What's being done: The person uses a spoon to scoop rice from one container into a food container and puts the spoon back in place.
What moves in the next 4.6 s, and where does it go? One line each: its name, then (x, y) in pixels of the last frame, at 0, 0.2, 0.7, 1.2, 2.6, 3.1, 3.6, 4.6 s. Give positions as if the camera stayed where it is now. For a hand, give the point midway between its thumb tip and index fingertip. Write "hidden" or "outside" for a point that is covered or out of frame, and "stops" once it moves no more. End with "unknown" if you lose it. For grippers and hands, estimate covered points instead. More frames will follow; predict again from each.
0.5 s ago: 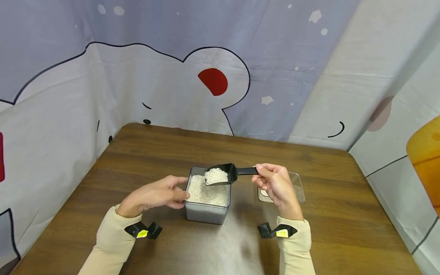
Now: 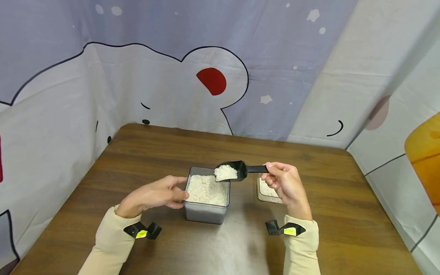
black plastic scoop: (241, 170) (250, 170) (275, 169) (295, 174) (310, 183) (307, 182) (297, 181) (289, 171)
right hand: (262, 166) (272, 166) (296, 170) (318, 177) (331, 184) (328, 182) (315, 181) (311, 172)

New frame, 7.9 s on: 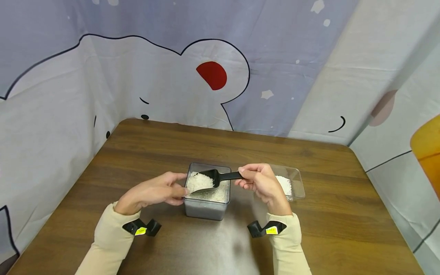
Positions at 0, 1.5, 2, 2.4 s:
black plastic scoop: (215, 178) (230, 171) (241, 169) (247, 168)
right hand: (235, 171) (251, 166) (262, 164) (268, 164)

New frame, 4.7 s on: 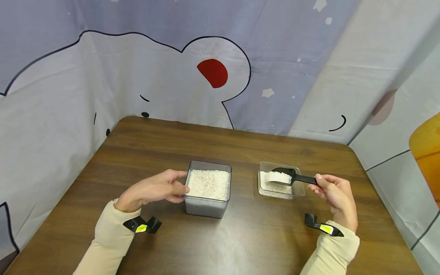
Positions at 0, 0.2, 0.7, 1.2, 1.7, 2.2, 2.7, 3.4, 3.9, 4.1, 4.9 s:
black plastic scoop: (291, 176) (292, 175) (289, 174) (288, 178) (290, 178) (284, 168) (267, 168) (227, 176) (223, 178) (223, 178) (209, 181)
right hand: (309, 176) (308, 175) (308, 173) (306, 172) (309, 172) (305, 168) (288, 161) (248, 163) (238, 166) (238, 166) (224, 169)

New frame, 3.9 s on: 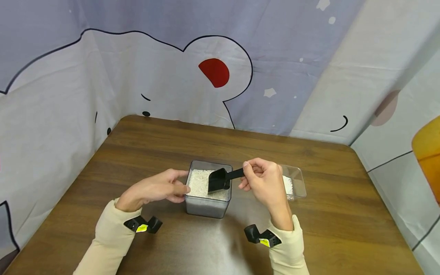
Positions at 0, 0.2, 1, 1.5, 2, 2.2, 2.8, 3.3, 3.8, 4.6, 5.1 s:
black plastic scoop: (225, 178) (225, 178) (210, 181) (212, 178) (223, 172) (226, 171) (243, 166) (264, 161) (291, 164) (315, 180) (318, 181)
right hand: (240, 166) (240, 167) (226, 169) (231, 167) (244, 163) (247, 162) (265, 160) (286, 159) (313, 165) (336, 183) (340, 183)

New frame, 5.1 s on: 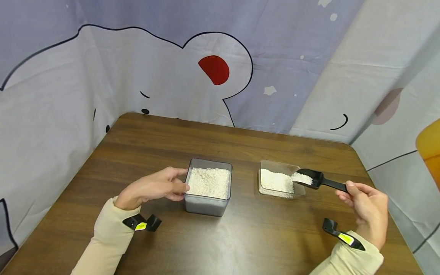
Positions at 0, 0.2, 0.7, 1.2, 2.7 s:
black plastic scoop: (318, 180) (317, 180) (315, 178) (308, 180) (275, 163)
right hand: (340, 181) (339, 180) (337, 178) (327, 177) (299, 159)

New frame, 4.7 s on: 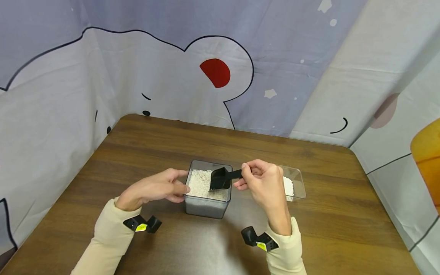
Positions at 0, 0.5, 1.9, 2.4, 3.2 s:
black plastic scoop: (226, 177) (221, 178) (218, 175) (225, 173) (247, 165)
right hand: (238, 167) (232, 170) (238, 166) (247, 164) (269, 161)

